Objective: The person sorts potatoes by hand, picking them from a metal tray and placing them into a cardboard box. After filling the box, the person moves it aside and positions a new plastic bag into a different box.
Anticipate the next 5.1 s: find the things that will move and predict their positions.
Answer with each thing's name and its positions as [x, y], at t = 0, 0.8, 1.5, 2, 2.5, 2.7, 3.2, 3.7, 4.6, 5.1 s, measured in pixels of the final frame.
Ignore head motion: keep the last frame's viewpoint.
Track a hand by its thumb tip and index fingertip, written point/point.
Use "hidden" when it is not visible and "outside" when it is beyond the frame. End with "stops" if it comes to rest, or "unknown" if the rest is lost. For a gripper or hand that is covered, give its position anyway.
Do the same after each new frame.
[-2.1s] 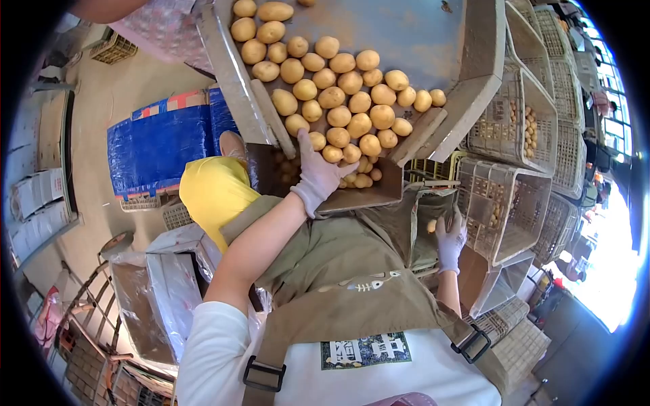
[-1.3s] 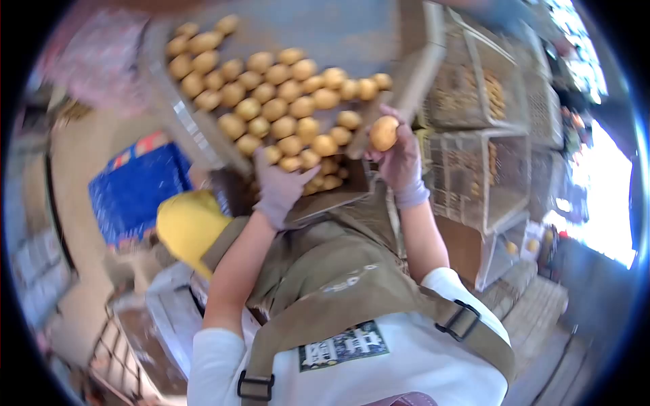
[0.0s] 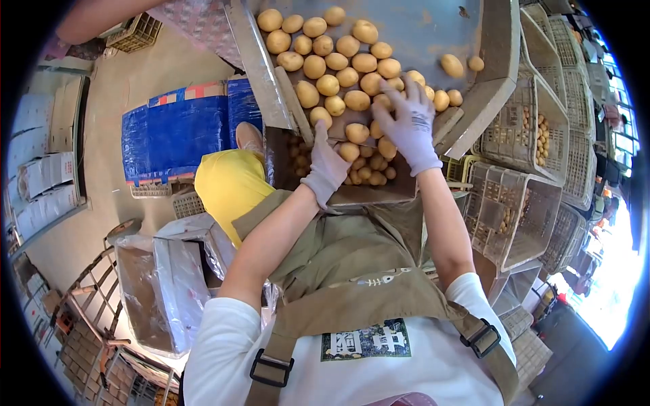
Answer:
blemished yellow potato: hidden hidden [411, 73] [430, 110] [435, 129] [435, 136] hidden hidden hidden hidden
small yellow potato: hidden hidden [454, 86] [454, 86] [454, 86] [454, 86] [454, 86] [439, 81] hidden hidden
right hand: [370, 117]/[373, 90] [405, 108]/[407, 97] [412, 68]/[412, 61] [422, 116]/[428, 97] [440, 125]/[430, 111] [453, 126]/[429, 114] [498, 131]/[502, 112] [425, 88]/[430, 76] [453, 93]/[454, 70] [316, 78]/[315, 62]

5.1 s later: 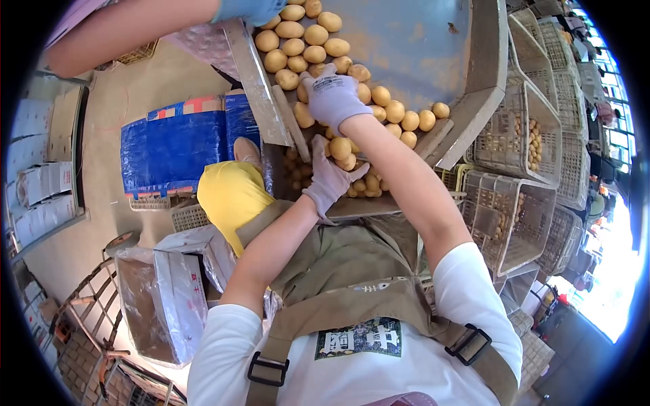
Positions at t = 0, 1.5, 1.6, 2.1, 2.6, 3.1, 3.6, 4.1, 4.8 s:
yellow potato: hidden hidden hidden hidden hidden [373, 179] [504, 210] hidden hidden
oval yellow potato: hidden hidden hidden hidden hidden hidden hidden [398, 93] [412, 100]
right hand: [311, 96]/[310, 80] [330, 84]/[323, 73] [336, 81]/[327, 72] [330, 123]/[326, 116] [442, 230]/[443, 212] [380, 190]/[381, 169] [498, 215]/[506, 200] [364, 174]/[364, 150] [406, 103]/[419, 86]

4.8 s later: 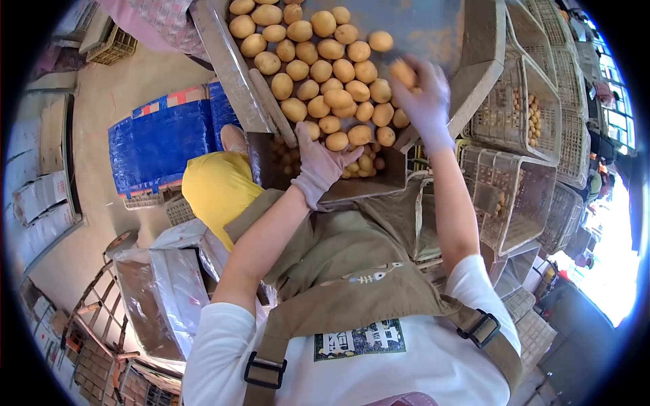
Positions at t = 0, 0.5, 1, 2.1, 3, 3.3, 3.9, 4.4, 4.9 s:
small yellow potato: hidden [441, 87] [538, 99] hidden hidden hidden hidden hidden hidden
round yellow potato: hidden hidden hidden hidden hidden hidden hidden [476, 111] [551, 178]
left hand: [299, 118]/[337, 113] [300, 118]/[337, 114] [301, 121]/[333, 115] [301, 119]/[337, 113] [298, 124]/[331, 116] [329, 131]/[320, 126] [300, 119]/[333, 117] stops
right hand: [397, 77]/[409, 59] [447, 102]/[442, 81] [516, 102]/[530, 90] unknown

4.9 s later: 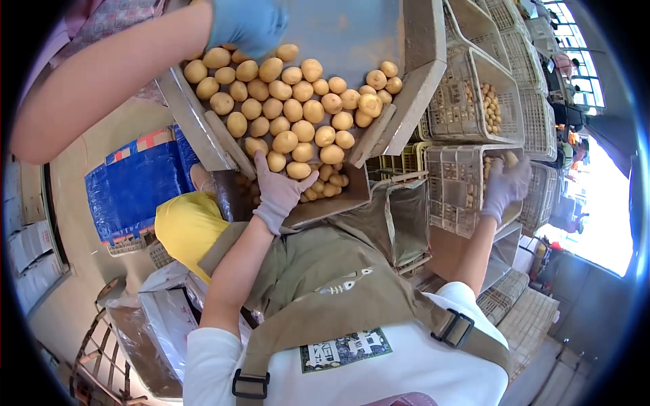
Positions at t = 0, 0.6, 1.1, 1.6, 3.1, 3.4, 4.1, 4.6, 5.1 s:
left hand: [256, 151]/[290, 143] [256, 151]/[288, 141] [259, 150]/[292, 141] [257, 152]/[291, 140] [266, 150]/[304, 140] [263, 148]/[303, 138] [266, 147]/[303, 136] stops
right hand: [505, 162]/[514, 157] [359, 83]/[369, 58] [362, 94]/[355, 81] [354, 91]/[350, 81] [321, 97]/[312, 71] [318, 99]/[319, 61] [367, 92]/[367, 76] [489, 150]/[495, 135] [343, 138]/[344, 122]

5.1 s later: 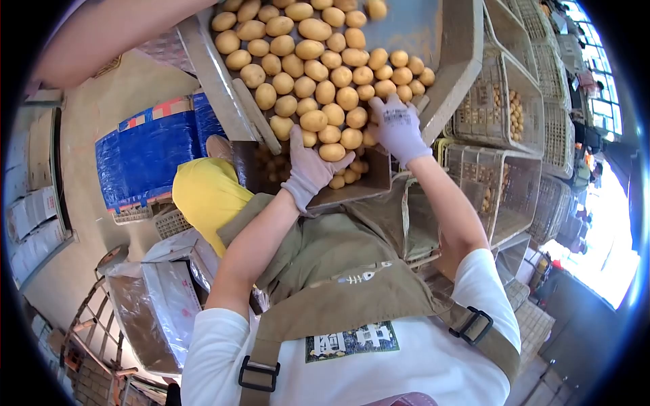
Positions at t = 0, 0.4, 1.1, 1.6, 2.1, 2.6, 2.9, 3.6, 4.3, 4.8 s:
oblong yellow potato: [374, 132] [387, 121] [431, 105] hidden hidden hidden hidden hidden hidden hidden
pinkish potato: hidden hidden hidden hidden hidden [353, 84] [353, 84] [353, 84] [373, 89] [515, 272]
left hand: [297, 123]/[329, 116] [293, 124]/[330, 117] [303, 131]/[331, 114] [300, 123]/[334, 116] [301, 130]/[315, 129] [294, 130]/[301, 128] [291, 129]/[311, 128] [284, 127]/[303, 127] [280, 128]/[319, 119] [282, 127]/[317, 126]
right hand: [374, 124]/[376, 107] [394, 122]/[388, 100] [419, 119]/[428, 91] [555, 62]/[574, 43] [358, 128]/[361, 103] [335, 129]/[334, 100] [350, 135]/[347, 108] [338, 117]/[343, 90] [365, 98]/[371, 74] [513, 220]/[513, 213]

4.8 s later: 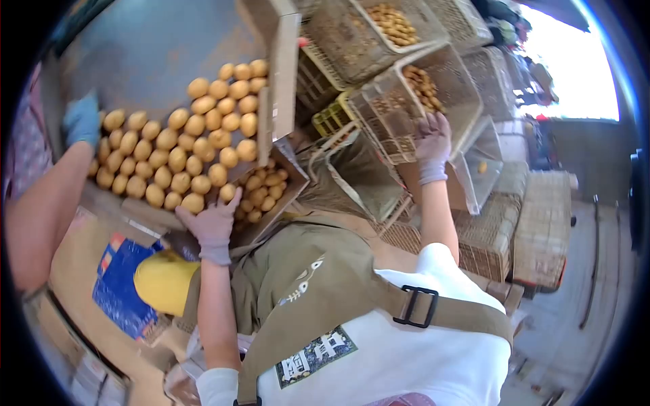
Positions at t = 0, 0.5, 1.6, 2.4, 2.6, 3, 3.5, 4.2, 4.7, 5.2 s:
round yellow potato: hidden hidden [180, 134] [463, 124] [486, 163] hidden hidden hidden hidden hidden
right hand: [443, 121]/[438, 114] [205, 163]/[201, 153] [185, 136]/[186, 120] [475, 125]/[458, 113] [465, 120]/[450, 108] [229, 136]/[223, 129] [296, 32]/[291, 13] [222, 163]/[216, 149] [335, 164]/[326, 148] [217, 116]/[214, 105]

